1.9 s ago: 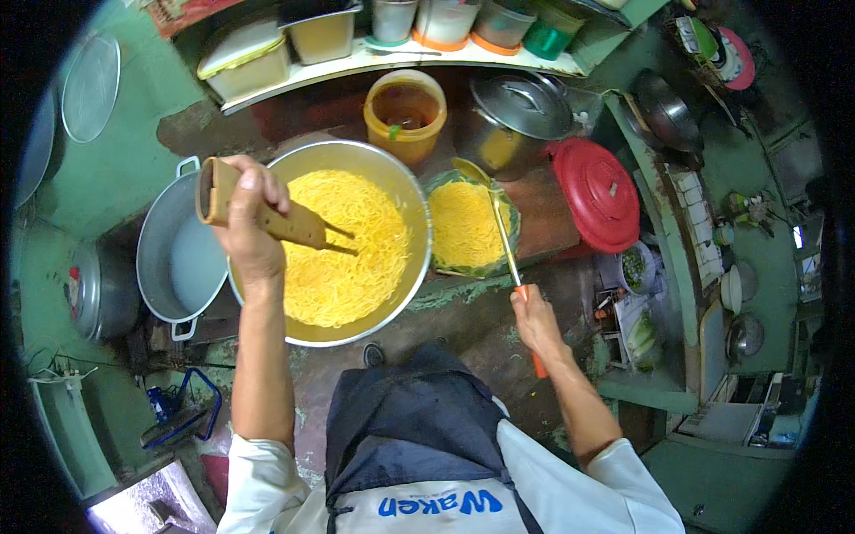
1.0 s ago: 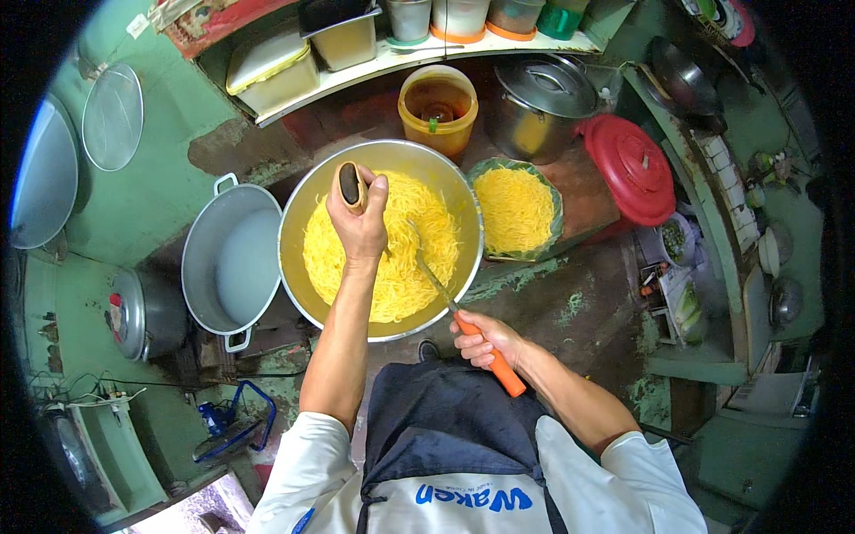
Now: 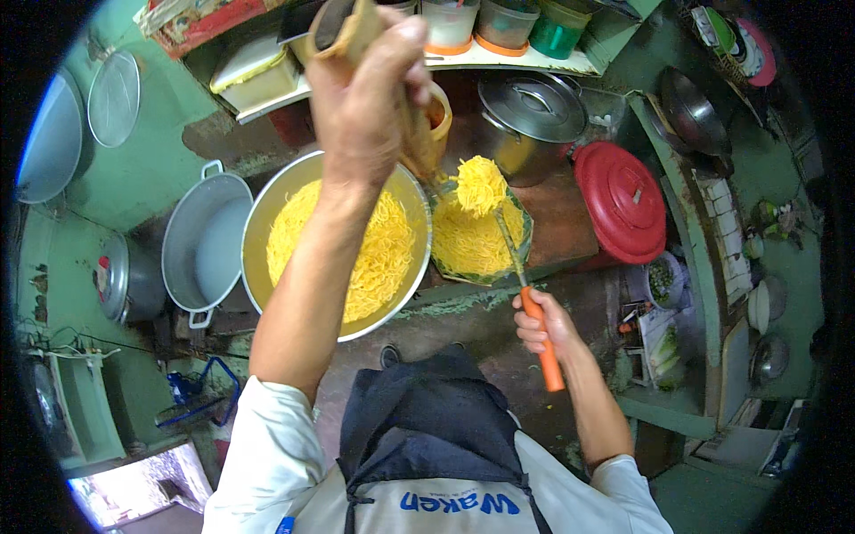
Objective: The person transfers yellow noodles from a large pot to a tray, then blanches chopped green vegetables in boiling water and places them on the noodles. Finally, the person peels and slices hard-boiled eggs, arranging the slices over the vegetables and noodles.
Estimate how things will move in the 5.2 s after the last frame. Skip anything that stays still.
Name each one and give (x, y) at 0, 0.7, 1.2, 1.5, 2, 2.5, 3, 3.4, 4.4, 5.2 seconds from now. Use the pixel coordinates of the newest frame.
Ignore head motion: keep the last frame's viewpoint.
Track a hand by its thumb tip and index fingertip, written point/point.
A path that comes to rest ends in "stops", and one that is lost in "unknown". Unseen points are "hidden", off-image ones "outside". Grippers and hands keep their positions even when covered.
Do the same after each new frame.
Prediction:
wooden-handled two-prong fork: (398, 113) (289, 248) (284, 230) (298, 206) (447, 86) (319, 221) (305, 284) (232, 330) (534, 269) (499, 246)
orange-handled metal ladle: (521, 278) (427, 310) (392, 334) (397, 338) (502, 299) (524, 279) (428, 221) (388, 339) (360, 342) (360, 342)
left hand: (403, 32)/(401, 30) (298, 229)/(294, 231) (302, 214)/(298, 217) (324, 179)/(314, 177) (496, 36)/(483, 45) (295, 182)/(289, 170) (324, 281)/(315, 279) (233, 333)/(230, 323) (433, 350)/(437, 347) (433, 301)/(432, 296)
right hand: (533, 290)/(520, 307) (430, 324)/(435, 337) (405, 340)/(396, 358) (407, 336)/(392, 354) (519, 301)/(499, 321) (522, 301)/(528, 306) (459, 256)/(472, 253) (380, 318)/(378, 341) (559, 302)/(557, 267) (532, 274)/(522, 241)

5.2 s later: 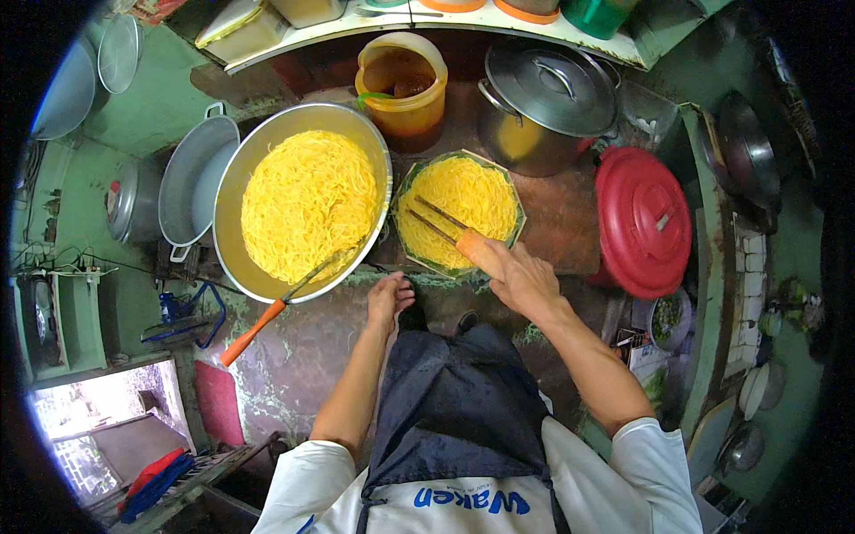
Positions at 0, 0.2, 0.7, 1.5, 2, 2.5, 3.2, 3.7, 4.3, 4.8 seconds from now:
wooden-handled two-prong fork: (466, 240) (467, 238) (509, 271) (514, 254) (526, 304) (502, 233) (533, 314) (506, 214) (400, 136) (400, 136)
leaf-lined octagonal tray of noodles: (458, 214) (458, 214) (458, 218) (464, 220) (469, 223) (473, 226) (477, 231) (480, 232) (479, 251) (466, 262)
left hand: (395, 278)/(398, 272) (386, 241)/(390, 237) (379, 219)/(384, 223) (437, 287)/(441, 288) (461, 286)/(462, 289) (459, 295)/(459, 292) (462, 290)/(464, 294) (468, 285)/(466, 285) (445, 306)/(443, 305) (403, 287)/(422, 281)
right hand: (497, 282)/(495, 241) (494, 284)/(499, 242) (524, 325)/(540, 285) (533, 297)/(541, 258) (548, 351)/(559, 310) (533, 276)/(535, 239) (556, 363)/(566, 327) (583, 265)/(565, 215) (535, 198)/(531, 201) (502, 201)/(501, 207)

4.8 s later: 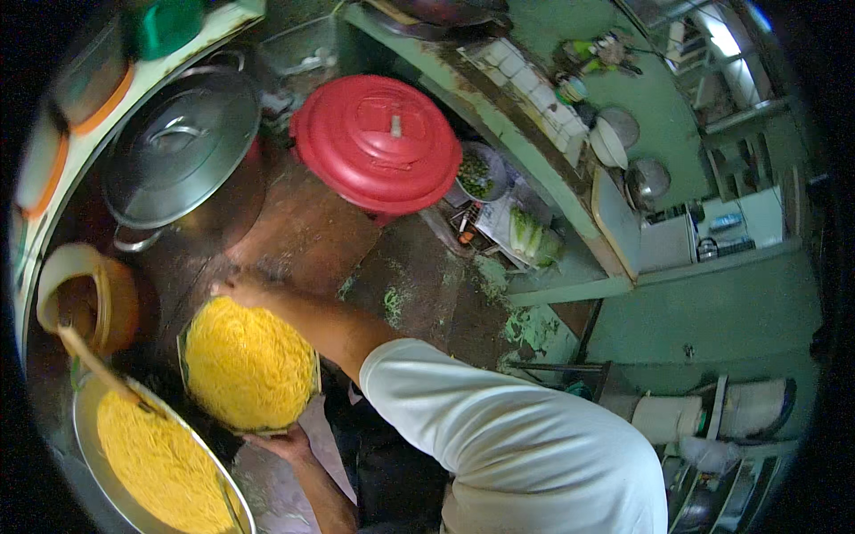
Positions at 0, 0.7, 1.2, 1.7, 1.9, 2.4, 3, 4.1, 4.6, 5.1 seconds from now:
leaf-lined octagonal tray of noodles: (250, 363) (251, 376) (251, 365) (256, 354) (261, 356) (302, 328) (228, 368) (228, 368) (228, 368) hidden
left hand: (242, 436)/(249, 407) (219, 432)/(232, 405) (198, 396)/(224, 383) (198, 359)/(224, 345) (202, 345)/(232, 338) (243, 318)/(266, 323) (121, 378)/(131, 371) (88, 430)/(92, 425) (59, 412)/(61, 409) unknown
right hand: (216, 289)/(226, 285) (274, 284)/(276, 281) (305, 289)/(308, 292) (328, 280)/(341, 274) (351, 297)/(363, 288) (377, 281)/(386, 274) (312, 280)/(321, 271) unknown

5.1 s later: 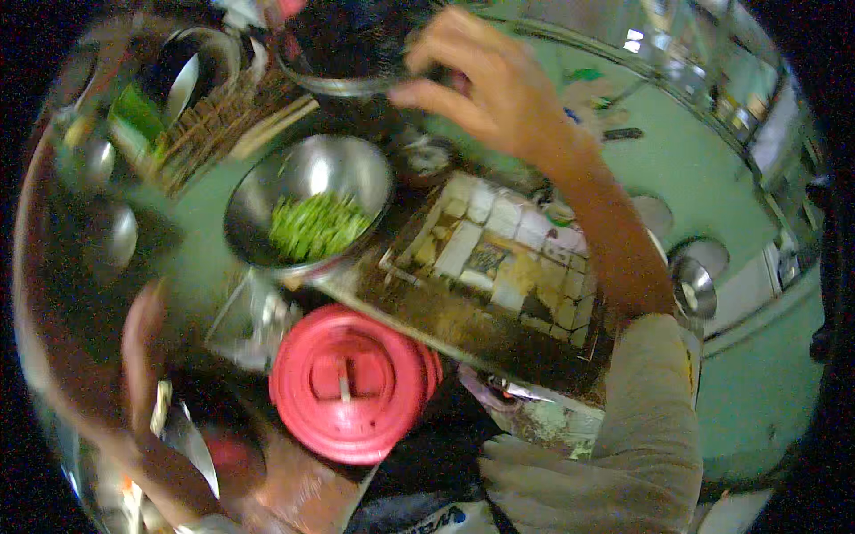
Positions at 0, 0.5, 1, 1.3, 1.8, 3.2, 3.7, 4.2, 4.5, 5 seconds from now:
black-handled mesh strainer: (350, 43) (222, 307) (253, 233) (269, 185) (273, 175) (282, 181) (292, 186) (285, 197) (307, 199) (310, 201)
handful of chopped green vegetables: (318, 224) (318, 224) (339, 221) (340, 228) (341, 223) (353, 225) (356, 225) (357, 212) (336, 172) (313, 204)
left hand: (155, 263)/(101, 172) (252, 439)/(261, 428) (283, 339)/(293, 334) (292, 274)/(296, 271) (304, 252)/(309, 247) (314, 256)/(317, 248) (313, 259)/(321, 250) (298, 271)/(312, 265) (301, 252)/(321, 259) (316, 267)/(339, 274)
right hand: (409, 110)/(423, 74) (332, 223)/(311, 203) (337, 200)/(324, 185) (364, 223)/(353, 208) (348, 249)/(343, 247) (391, 263)/(369, 241) (384, 265)/(361, 252) (371, 208)/(354, 202) (335, 165)/(321, 167) (327, 153)/(320, 154)

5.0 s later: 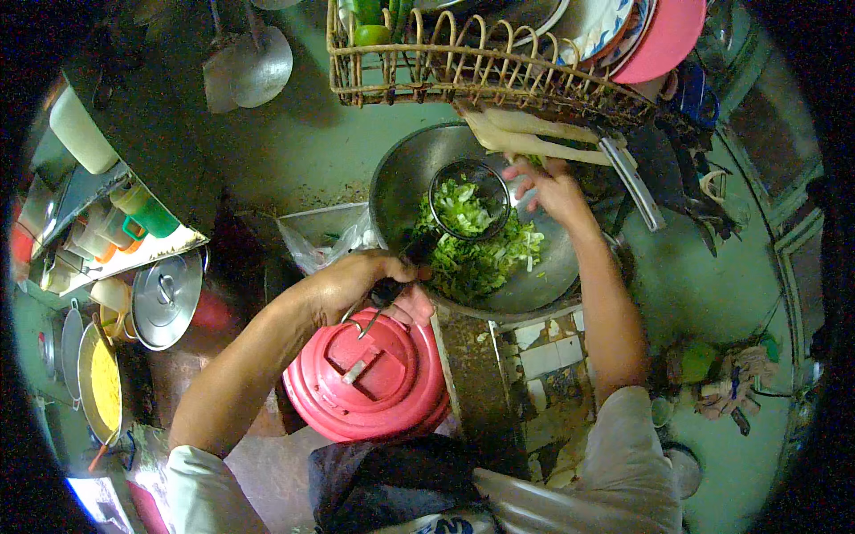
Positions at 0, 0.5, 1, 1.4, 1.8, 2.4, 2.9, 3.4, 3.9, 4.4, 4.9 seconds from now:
black-handled mesh strainer: (462, 207) (387, 232) (130, 414) (57, 409) (42, 369) (55, 342) (92, 335) (81, 340) (88, 340) (76, 334) (96, 333)
handful of chopped green vegetables: (464, 208) (385, 236) (126, 412) (55, 408) (41, 370) (56, 344) (93, 332) (81, 342) (89, 341) (76, 333) (96, 332)
left hand: (409, 275)/(423, 299) (343, 355)/(375, 351) (190, 487)/(207, 479) (110, 469)/(123, 462) (174, 533)/(179, 532) (145, 513)/(148, 514) (102, 469)/(108, 470) (84, 393)/(90, 397) (86, 383)/(92, 386) (81, 394)/(86, 397) (99, 432)/(104, 434)
right hand: (520, 165)/(512, 158) (522, 248)/(532, 212) (180, 460)/(168, 432) (100, 446)/(94, 429) (61, 384)/(63, 383) (68, 355)/(70, 360) (102, 357)/(105, 354) (92, 364)/(91, 368) (90, 361)/(89, 364) (82, 364)/(82, 366) (100, 363)/(106, 359)

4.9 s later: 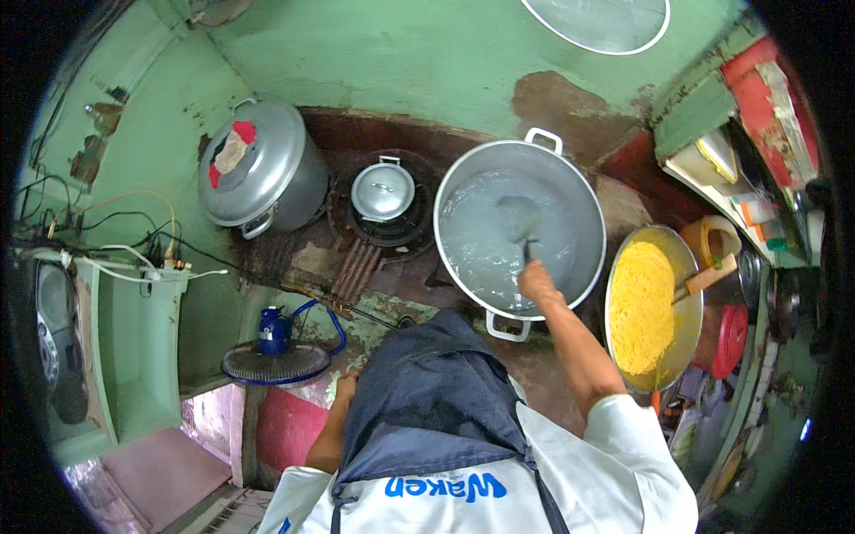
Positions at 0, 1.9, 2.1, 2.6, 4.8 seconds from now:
black-handled mesh strainer: (518, 222) (513, 254) (520, 253) (531, 253) (484, 227)
handful of chopped green vegetables: (524, 222) (516, 258) (516, 254) (531, 255) (482, 229)
left hand: (360, 369)/(359, 370) (361, 290)/(364, 298) (362, 286)/(364, 296) (368, 291)/(361, 301) (350, 349)/(354, 349)
right hand: (520, 273)/(532, 268) (533, 295)/(533, 291) (546, 294)/(548, 292) (550, 291)/(554, 288) (475, 268)/(470, 266)

